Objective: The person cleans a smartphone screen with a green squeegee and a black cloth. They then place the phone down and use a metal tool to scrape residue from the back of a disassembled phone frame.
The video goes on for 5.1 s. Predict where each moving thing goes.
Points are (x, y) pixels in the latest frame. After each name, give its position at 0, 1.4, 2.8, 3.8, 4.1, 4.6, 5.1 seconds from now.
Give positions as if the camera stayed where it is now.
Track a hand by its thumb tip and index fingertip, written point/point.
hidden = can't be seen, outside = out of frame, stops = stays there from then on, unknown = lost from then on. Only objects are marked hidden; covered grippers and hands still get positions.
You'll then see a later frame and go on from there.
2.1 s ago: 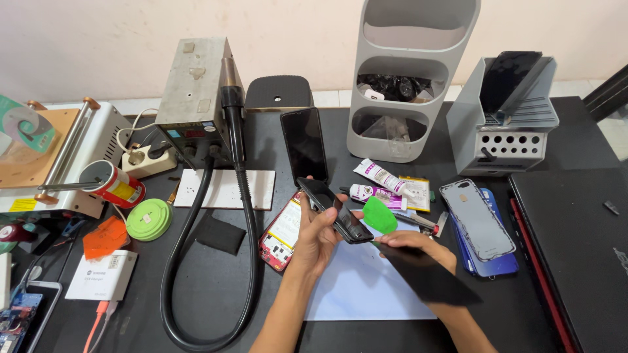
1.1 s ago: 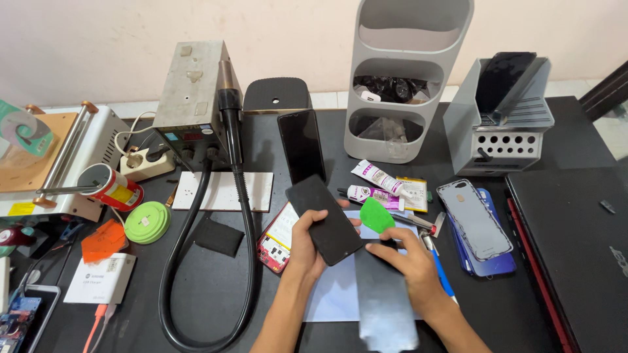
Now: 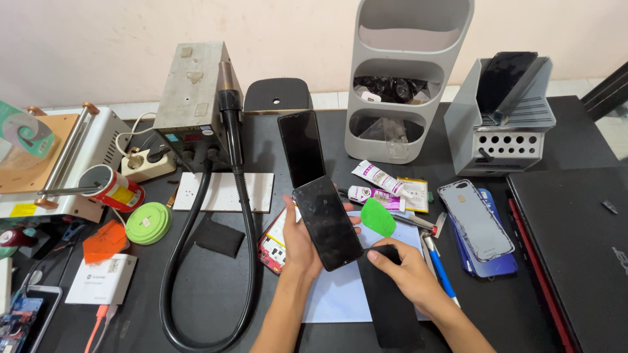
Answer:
black replacement screen panel: (390, 297) (407, 283) (403, 281) (406, 281) (407, 277) (413, 277) (414, 267)
old phone screen with silver back: (328, 223) (363, 244) (361, 244) (364, 247) (366, 247) (366, 249) (371, 254)
left hand: (283, 199)/(334, 188) (333, 209)/(373, 215) (337, 210)/(372, 217) (342, 215)/(374, 218) (343, 214)/(374, 219) (345, 215)/(384, 237) (352, 217)/(389, 241)
right hand: (371, 257)/(368, 258) (385, 241)/(383, 233) (385, 240)/(384, 239) (388, 237)/(390, 233) (391, 234)/(391, 231) (392, 238)/(393, 235) (400, 231)/(399, 226)

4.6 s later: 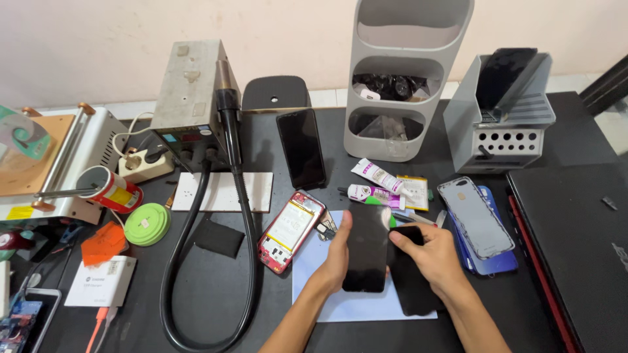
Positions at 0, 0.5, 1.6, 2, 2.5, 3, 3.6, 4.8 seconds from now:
black replacement screen panel: (413, 275) (414, 265) (424, 249) stops
old phone screen with silver back: (366, 247) (371, 252) (344, 227) (350, 226) (353, 235) (361, 234) (359, 233) (424, 216)
gray phone frame: hidden hidden hidden hidden hidden (358, 236) (356, 235) (350, 252)
left hand: (345, 214)/(384, 235) (352, 215)/(389, 239) (309, 199)/(360, 208) (323, 207)/(357, 207) (333, 212)/(353, 203) (347, 212)/(348, 200) (352, 215)/(352, 203) (360, 221)/(368, 231)
right hand: (392, 236)/(393, 233) (400, 229)/(399, 223) (418, 221)/(436, 200) (348, 277)/(368, 218) (355, 270)/(367, 221) (363, 271)/(366, 222) (368, 266)/(371, 225) (449, 212)/(452, 217)

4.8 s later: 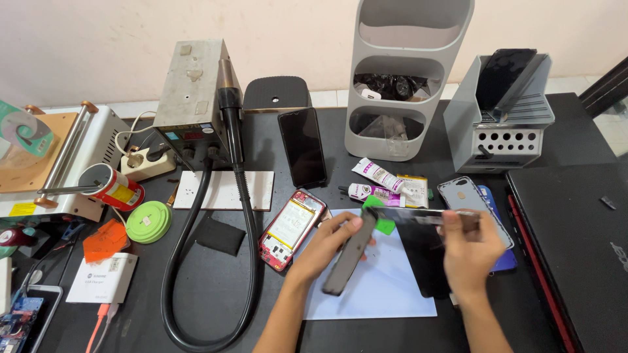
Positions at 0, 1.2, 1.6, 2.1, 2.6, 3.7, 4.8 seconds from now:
old phone screen with silver back: (424, 216) (424, 198) (445, 192) (497, 186) (452, 188) (476, 207) (475, 214)
gray phone frame: (350, 251) (374, 272) (394, 274) (396, 270) (348, 231) (345, 226) (380, 229)
left hand: (361, 220)/(368, 230) (388, 244)/(393, 242) (408, 250)/(410, 250) (393, 235)/(401, 239) (343, 212)/(350, 204) (341, 206)/(339, 195) (360, 220)/(362, 205)
right hand: (449, 211)/(452, 217) (424, 214)/(423, 198) (447, 213)/(448, 204) (488, 203)/(494, 197) (456, 203)/(458, 195) (494, 218)/(503, 208) (412, 204)/(408, 197)

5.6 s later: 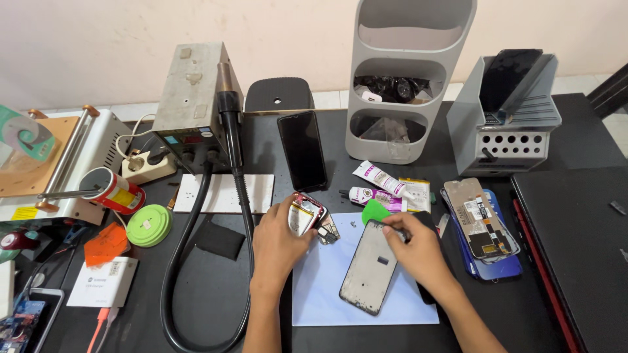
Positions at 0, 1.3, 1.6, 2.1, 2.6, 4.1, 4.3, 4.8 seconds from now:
black replacement screen panel: (425, 224) (425, 224) (425, 224) (420, 234) (445, 210) (424, 239) stops
gray phone frame: (372, 267) (368, 274) (371, 264) (366, 250) (378, 273) (371, 274) stops
red phone body with battery: (302, 218) (486, 216) (474, 212) (467, 214) stops
black phone with smudged screen: hidden (293, 233) (293, 233) (293, 233) (293, 233) (305, 243) (306, 241) (300, 243)
small phone circuit board: (328, 230) (328, 230) (328, 230) (328, 230) (328, 230) (355, 206) (448, 195) (477, 206)
left hand: (313, 234)/(293, 196) (389, 258)/(361, 226) (388, 271)/(372, 224) (378, 256)/(371, 222) (392, 299)/(394, 265) (316, 220)/(284, 199) (321, 222)/(294, 200) (369, 257)/(360, 234)
right hand: (383, 229)/(384, 221) (510, 220)/(504, 205) (491, 212)/(504, 200) (405, 243)/(426, 210) (457, 209)/(461, 194) (351, 221)/(363, 206) (435, 203)/(451, 186) (471, 211)/(494, 198)

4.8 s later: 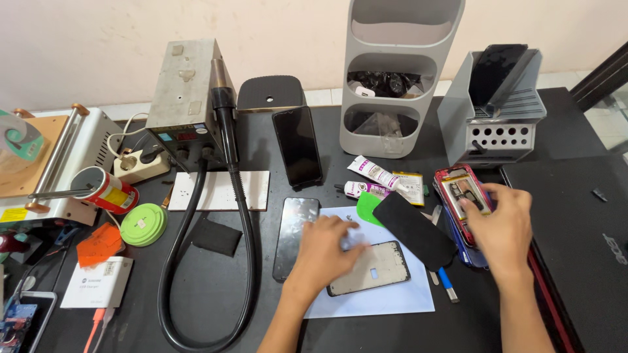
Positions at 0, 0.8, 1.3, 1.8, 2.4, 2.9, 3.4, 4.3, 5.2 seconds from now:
black replacement screen panel: (415, 230) (404, 192) (382, 163) (377, 164) stops
gray phone frame: (369, 268) (376, 262) (376, 261) (374, 258) (332, 219) (356, 239) (351, 236) (367, 271) (374, 263)
green plastic squeegee: (369, 208) (369, 208) (369, 208) (369, 208) (373, 208) (425, 202) (415, 196) stops
metal tweezers: (402, 215) (402, 215) (402, 215) (402, 215) (402, 215) (402, 215) (388, 217) (431, 230) (423, 228)
left hand: (365, 251)/(355, 228) (384, 273)/(378, 242) (385, 270)/(378, 239) (380, 263)/(377, 235) (326, 209)/(320, 197) (348, 226)/(341, 212) (342, 224)/(335, 209) (373, 261)/(379, 238) (378, 291)/(378, 243)
right hand: (462, 203)/(484, 190) (416, 201)/(420, 186) (399, 161)/(387, 150) (399, 185)/(397, 178) (374, 225)/(386, 203) (433, 208)/(442, 198) (389, 223)/(393, 214) (436, 237)/(439, 231) (414, 238)/(423, 232)

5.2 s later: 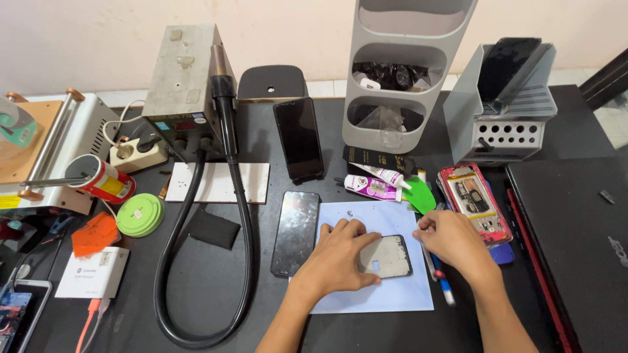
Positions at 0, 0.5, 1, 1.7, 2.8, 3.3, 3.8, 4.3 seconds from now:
gray phone frame: (373, 259) (375, 258) (374, 257) (375, 255) (378, 247) stops
metal tweezers: (424, 226) (431, 203) (421, 198) (418, 220) (411, 219) (413, 226) (408, 222) (423, 239)
left hand: (376, 287)/(378, 239) (378, 285)/(379, 237) (376, 285)/(378, 238) (377, 282)/(379, 237) (370, 260)/(376, 245) (368, 255)/(379, 238) (368, 264)/(378, 241) (368, 270)/(375, 246)
right hand: (414, 235)/(423, 229) (425, 201)/(429, 203) (414, 206)/(414, 190) (405, 225)/(404, 216) (397, 221)/(398, 212) (401, 231)/(401, 221) (401, 227)/(398, 211) (419, 245)/(415, 233)

